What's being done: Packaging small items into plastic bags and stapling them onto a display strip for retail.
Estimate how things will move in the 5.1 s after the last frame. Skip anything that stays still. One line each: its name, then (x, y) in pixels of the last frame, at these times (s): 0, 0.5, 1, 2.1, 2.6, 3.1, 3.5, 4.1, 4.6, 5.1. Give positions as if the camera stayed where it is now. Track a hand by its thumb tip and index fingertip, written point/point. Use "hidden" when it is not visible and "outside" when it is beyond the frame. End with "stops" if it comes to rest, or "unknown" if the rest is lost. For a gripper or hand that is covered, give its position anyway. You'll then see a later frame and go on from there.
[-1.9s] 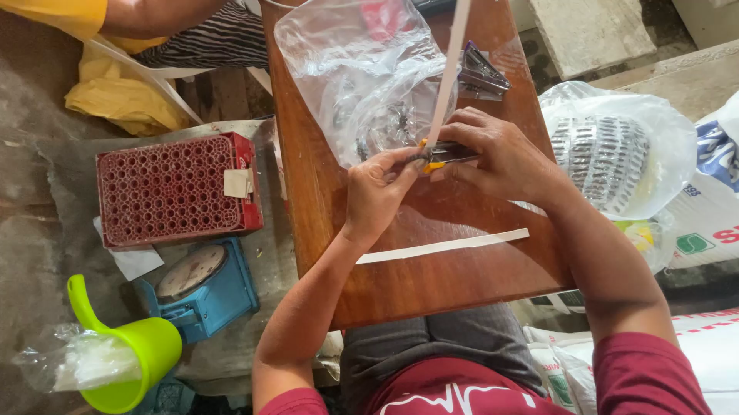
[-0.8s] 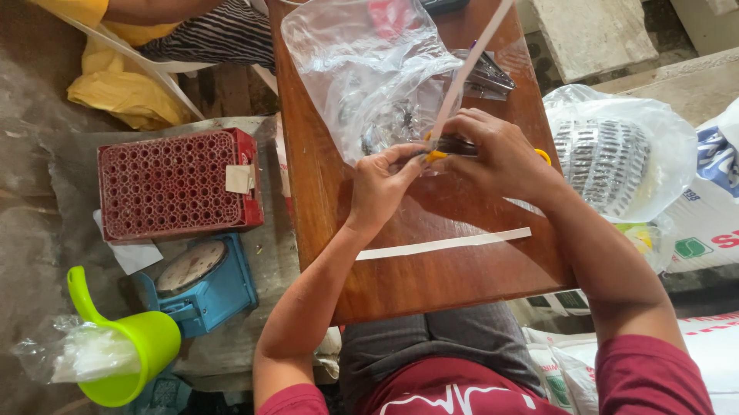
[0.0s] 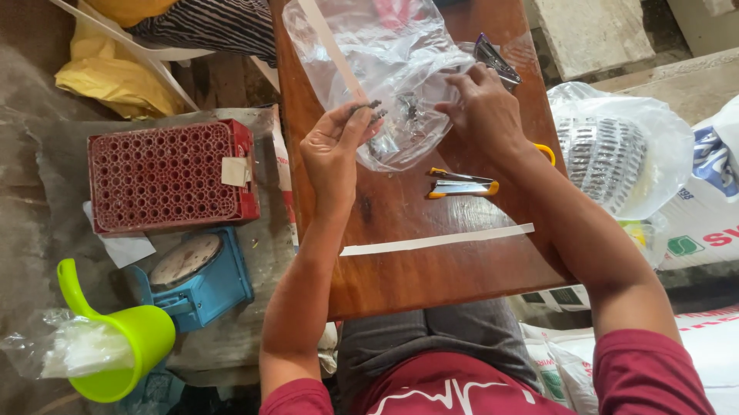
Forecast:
red and white display strip with packets: (331, 48) (340, 53) (368, 52) (571, 238) (515, 172) (443, 71) (463, 73) (441, 76) (465, 78) (467, 78)
small clear packet of dark items: hidden (455, 105) (452, 110) (460, 135) (457, 136) (475, 130) (458, 140) (457, 148) (456, 154) (455, 154)
left hand: (363, 113)/(365, 105) (370, 115)/(369, 107) (396, 128)/(395, 118) (443, 167)/(445, 160) (439, 160)/(440, 150) (435, 152)/(436, 147) (446, 159)/(446, 151) (447, 166)/(446, 155) stops
right hand: (436, 109)/(449, 78) (446, 106)/(450, 107) (467, 108)/(455, 108) (454, 151)/(449, 122) (457, 128)/(461, 127) (479, 114)/(483, 112) (452, 133)/(460, 119) (455, 138)/(456, 108) (452, 143)/(454, 142) (453, 138)/(458, 140)

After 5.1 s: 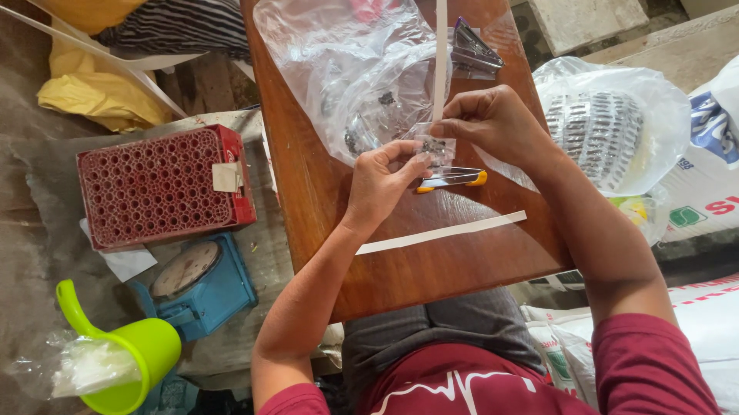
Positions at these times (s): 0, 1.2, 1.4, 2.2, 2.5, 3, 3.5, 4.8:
yellow and metal stapler: (451, 178) (451, 178) (451, 178) (451, 178) (451, 178) (451, 178) (451, 178) (487, 90)
red and white display strip with packets: (441, 67) (435, 70) (430, 69) (427, 66) (426, 68) (412, 64) (390, 56) (402, 53)
small clear packet of dark items: (435, 146) (434, 149) (434, 148) (433, 146) (431, 146) (423, 139) (410, 132) (418, 134)
left hand: (427, 160)/(426, 148) (429, 154)/(428, 145) (427, 151)/(424, 144) (428, 151)/(425, 143) (428, 148)/(424, 137) (419, 143)/(416, 135) (403, 133)/(400, 127) (409, 134)/(406, 127)
right hand: (430, 130)/(436, 133) (429, 135)/(440, 143) (431, 125)/(435, 133) (423, 140)/(424, 134) (424, 136)/(432, 137) (439, 105)/(430, 112) (438, 114)/(435, 124) (456, 133)/(458, 74)

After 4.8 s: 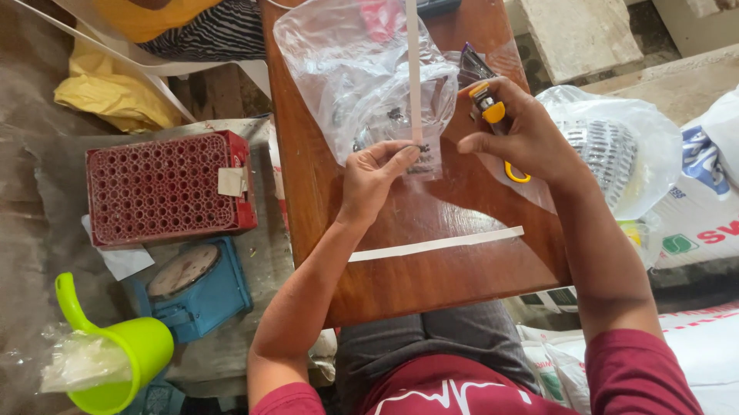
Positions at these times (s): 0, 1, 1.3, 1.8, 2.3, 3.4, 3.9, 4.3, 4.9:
yellow and metal stapler: (492, 110) (458, 156) (455, 153) (450, 150) (453, 151) (455, 195) stops
red and white display strip with packets: (415, 71) (463, 77) (487, 86) (475, 75) (467, 80) (313, 74) (354, 69) (404, 74) (435, 85)
small clear packet of dark items: (425, 146) (431, 159) (428, 158) (424, 154) (424, 151) (348, 113) (380, 132) (409, 151) (427, 167)
small clear packet of dark items: hidden hidden hidden hidden hidden hidden (419, 151) (438, 148) (445, 143)
left hand: (417, 146)/(414, 140) (432, 166)/(437, 156) (430, 165)/(435, 156) (426, 165)/(431, 154) (426, 159)/(428, 149) (346, 119)/(341, 112) (376, 139)/(376, 133) (402, 153)/(404, 147) (421, 168)/(423, 161)
right hand: (461, 147)/(465, 94) (441, 181)/(441, 148) (434, 175)/(437, 148) (427, 167)/(436, 148) (438, 171)/(439, 140) (376, 153)/(388, 117) (431, 129)/(425, 114) (442, 122)/(441, 108) (460, 118)/(457, 109)

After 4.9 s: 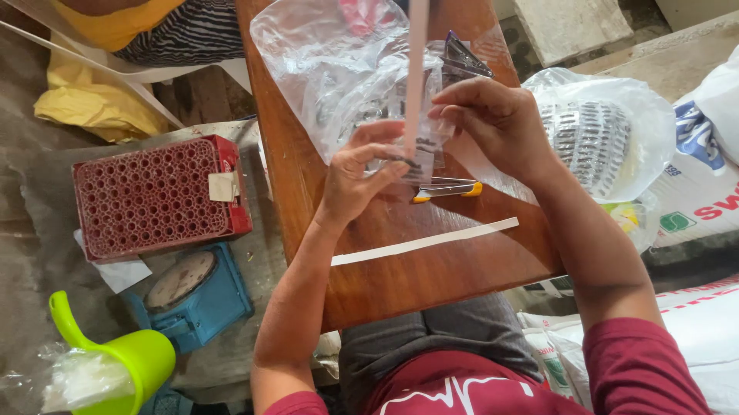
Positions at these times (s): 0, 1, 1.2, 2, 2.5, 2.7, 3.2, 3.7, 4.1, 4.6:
red and white display strip with packets: (415, 78) (434, 70) (417, 68) (424, 74) (426, 71) (426, 68) (417, 70) (408, 72) stops
small clear packet of dark items: (428, 138) (450, 101) (453, 128) (430, 144) (428, 139) (425, 141) (420, 147) stops
right hand: (442, 112)/(439, 103) (457, 90)/(452, 85) (460, 109)/(456, 110) (430, 135)/(431, 99) (423, 133)/(444, 84) (420, 134)/(443, 87) (413, 140)/(433, 100) (410, 141)/(427, 98) stops

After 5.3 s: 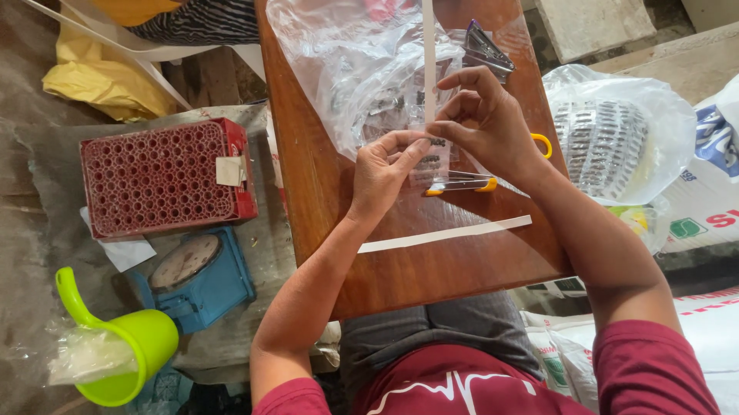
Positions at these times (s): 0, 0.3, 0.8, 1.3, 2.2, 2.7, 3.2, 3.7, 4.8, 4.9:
yellow and metal stapler: (462, 183) (462, 183) (462, 183) (462, 183) (442, 178) (483, 86) (478, 87) (477, 111) (452, 144) (451, 144)
red and white display strip with packets: (430, 62) (410, 59) (419, 51) (395, 56) (401, 36) outside (399, 8) (416, 42) (445, 133) (537, 148)
small clear packet of dark items: (435, 141) (424, 133) (427, 135) (418, 128) (422, 129) (413, 134) (421, 133) (427, 133) (419, 149) (419, 147)
left hand: (424, 143)/(427, 143) (413, 136)/(414, 132) (419, 141)/(417, 130) (406, 129)/(406, 122) (412, 134)/(409, 124) (404, 131)/(400, 123) (410, 134)/(407, 124) (417, 139)/(414, 130) (426, 150)/(429, 140) (425, 150)/(429, 143)
right hand: (428, 132)/(444, 91) (449, 114)/(454, 88) (439, 114)/(440, 110) (452, 101)/(448, 100) (447, 200)/(450, 168) (473, 89)/(484, 60) (471, 99)/(466, 71) (451, 142)/(454, 90) (439, 163)/(439, 132) (436, 160)/(438, 134)

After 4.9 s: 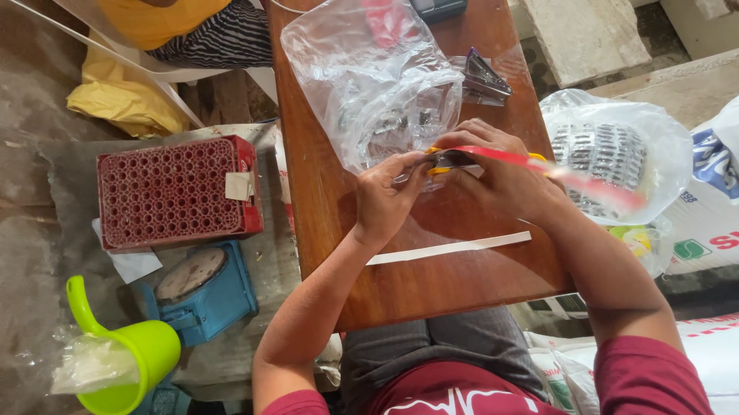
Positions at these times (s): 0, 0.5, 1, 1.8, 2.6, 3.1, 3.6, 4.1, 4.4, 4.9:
yellow and metal stapler: (450, 160) (450, 160) (447, 199) (461, 217) stops
red and white display strip with packets: (531, 165) (492, 120) (389, 76) (383, 50) (451, 69) (441, 45) (511, 115) (508, 150) (511, 138) (485, 80)
small clear packet of dark items: (420, 163) (421, 162) (404, 140) (410, 147) (441, 192) (435, 176) hidden hidden hidden hidden
small clear packet of dark items: (447, 166) (447, 166) (447, 166) (440, 164) (475, 153) (458, 135) (456, 167) (457, 172) (456, 175) (449, 169)
left hand: (427, 166)/(430, 159) (425, 170)/(430, 159) (399, 143)/(402, 138) (400, 148)/(398, 139) (438, 191)/(441, 186) (426, 177)/(427, 173) (433, 179)/(439, 174) (441, 179)/(445, 177) (437, 182)/(441, 177) (429, 177)/(432, 170)
right hand: (436, 175)/(438, 150) (430, 175)/(435, 151) (455, 211)/(451, 181) (453, 154)/(448, 127) (458, 148)/(458, 149) (495, 126)/(466, 114) (458, 158)/(446, 145) (445, 163)/(447, 159) (445, 166)/(442, 164) (445, 154)/(453, 150)

